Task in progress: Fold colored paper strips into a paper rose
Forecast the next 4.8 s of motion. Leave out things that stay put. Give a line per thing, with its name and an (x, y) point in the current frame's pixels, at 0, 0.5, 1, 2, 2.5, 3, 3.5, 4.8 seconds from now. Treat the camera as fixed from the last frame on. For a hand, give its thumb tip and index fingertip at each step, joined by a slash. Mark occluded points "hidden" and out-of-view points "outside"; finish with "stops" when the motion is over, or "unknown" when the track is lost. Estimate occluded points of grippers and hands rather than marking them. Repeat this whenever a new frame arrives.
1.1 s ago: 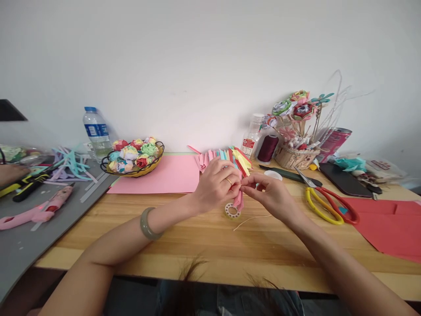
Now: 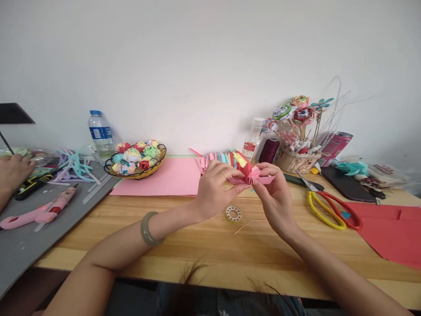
pink and red paper rose: (254, 176) (253, 177) (247, 177) (242, 177) (240, 181) (239, 182) (241, 181) (241, 179)
left hand: (250, 185)/(245, 178) (243, 179)/(246, 174) (237, 173)/(244, 170) (240, 178)/(248, 170) (239, 177)/(243, 177) (239, 177)/(240, 181) (244, 179)/(246, 180) (240, 179)/(247, 180)
right hand: (253, 178)/(258, 176) (253, 181)/(252, 181) (251, 188)/(244, 183) (250, 189)/(248, 188) (253, 182)/(252, 182) (254, 186)/(249, 184) (253, 183)/(248, 180) (250, 187)/(245, 183)

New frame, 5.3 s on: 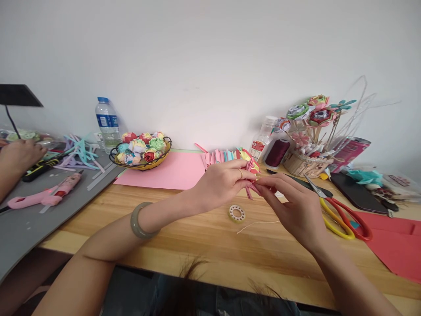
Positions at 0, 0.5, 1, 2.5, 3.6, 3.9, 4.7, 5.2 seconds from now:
left hand: (251, 178)/(259, 179) (252, 182)/(258, 181) (253, 183)/(257, 182) (249, 177)/(255, 172) (245, 176)/(248, 176) (247, 177)/(248, 179) (246, 183)/(243, 174) (248, 176)/(239, 172)
right hand: (258, 187)/(254, 186) (256, 189)/(254, 190) (256, 187)/(255, 189) (266, 178)/(258, 180) (253, 182)/(249, 184) (256, 179)/(253, 190) (257, 184)/(258, 192) (265, 181)/(262, 182)

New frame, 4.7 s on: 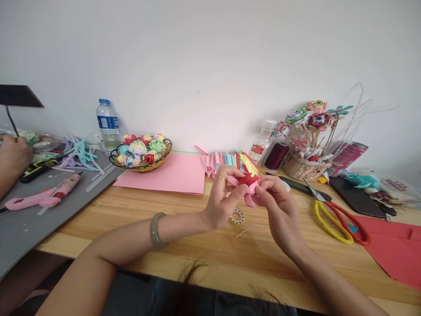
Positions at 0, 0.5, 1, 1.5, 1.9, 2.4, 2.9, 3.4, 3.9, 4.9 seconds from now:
pink and red paper rose: (249, 187) (248, 187) (241, 201) (236, 207) (246, 191) (246, 194) (252, 187) (253, 190) (251, 192) (254, 190)
left hand: (246, 187)/(243, 177) (247, 179)/(238, 176) (243, 166)/(252, 174) (248, 175)/(265, 178) (249, 169)/(248, 176) (257, 183)/(252, 181) (259, 209)/(270, 170) (256, 211)/(272, 183) (259, 193)/(263, 187) (249, 189)/(257, 179)
right hand: (257, 188)/(257, 195) (264, 184)/(261, 185) (263, 194)/(259, 183) (252, 207)/(246, 205) (262, 194)/(257, 194) (253, 200)/(245, 197) (265, 192)/(257, 187) (267, 208)/(255, 204) (259, 191)/(254, 182) (260, 185)/(261, 183)

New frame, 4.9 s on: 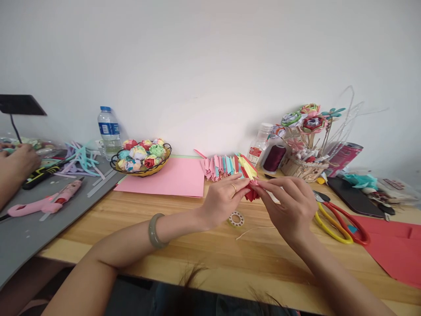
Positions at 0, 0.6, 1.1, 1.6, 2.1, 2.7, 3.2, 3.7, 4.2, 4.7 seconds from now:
pink and red paper rose: (251, 191) (248, 208) (248, 209) (247, 205) (247, 202) (244, 183) (244, 184) (244, 186) (244, 186) (243, 189)
left hand: (247, 191)/(254, 181) (253, 195)/(248, 195) (250, 201)/(247, 195) (249, 196)/(245, 193) (240, 194)/(244, 196) (249, 184)/(245, 183) (249, 184)/(241, 185) (246, 180)/(238, 181) (249, 180)/(238, 182) (247, 182)/(240, 185)
right hand: (257, 187)/(259, 185) (252, 195)/(251, 199) (249, 198)/(249, 199) (248, 193)/(252, 199) (254, 197)/(251, 199) (257, 183)/(256, 189) (252, 185)/(254, 192) (256, 184)/(256, 190) (256, 187)/(257, 192) (248, 190)/(246, 188)

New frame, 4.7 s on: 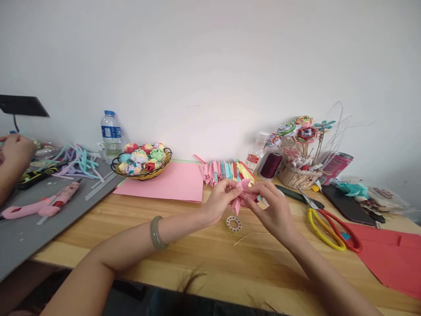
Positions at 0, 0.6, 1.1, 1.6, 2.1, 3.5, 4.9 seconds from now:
pink and red paper rose: (241, 195) (245, 199) (242, 201) (244, 200) (244, 203) (245, 214) (238, 208)
left hand: (245, 187)/(238, 191) (245, 185)/(239, 188) (246, 195)/(244, 188) (248, 197)/(243, 192) (248, 200)/(243, 195) (250, 203)/(243, 201) (235, 194)/(243, 196)
right hand: (246, 196)/(244, 194) (257, 189)/(253, 184) (248, 195)/(244, 191) (249, 196)/(249, 195) (249, 197)/(250, 198) (245, 203)/(248, 204) (246, 202)/(244, 205)

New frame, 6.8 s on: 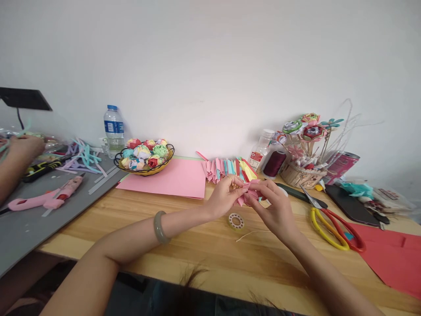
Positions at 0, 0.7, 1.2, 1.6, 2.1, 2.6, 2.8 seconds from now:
left hand: (250, 187)/(244, 189) (244, 181)/(238, 183) (247, 187)/(243, 184) (252, 192)/(249, 187) (248, 192)/(249, 190) stops
right hand: (248, 194)/(245, 188) (257, 191)/(250, 191) (254, 189)/(250, 188) (254, 193)/(249, 189) stops

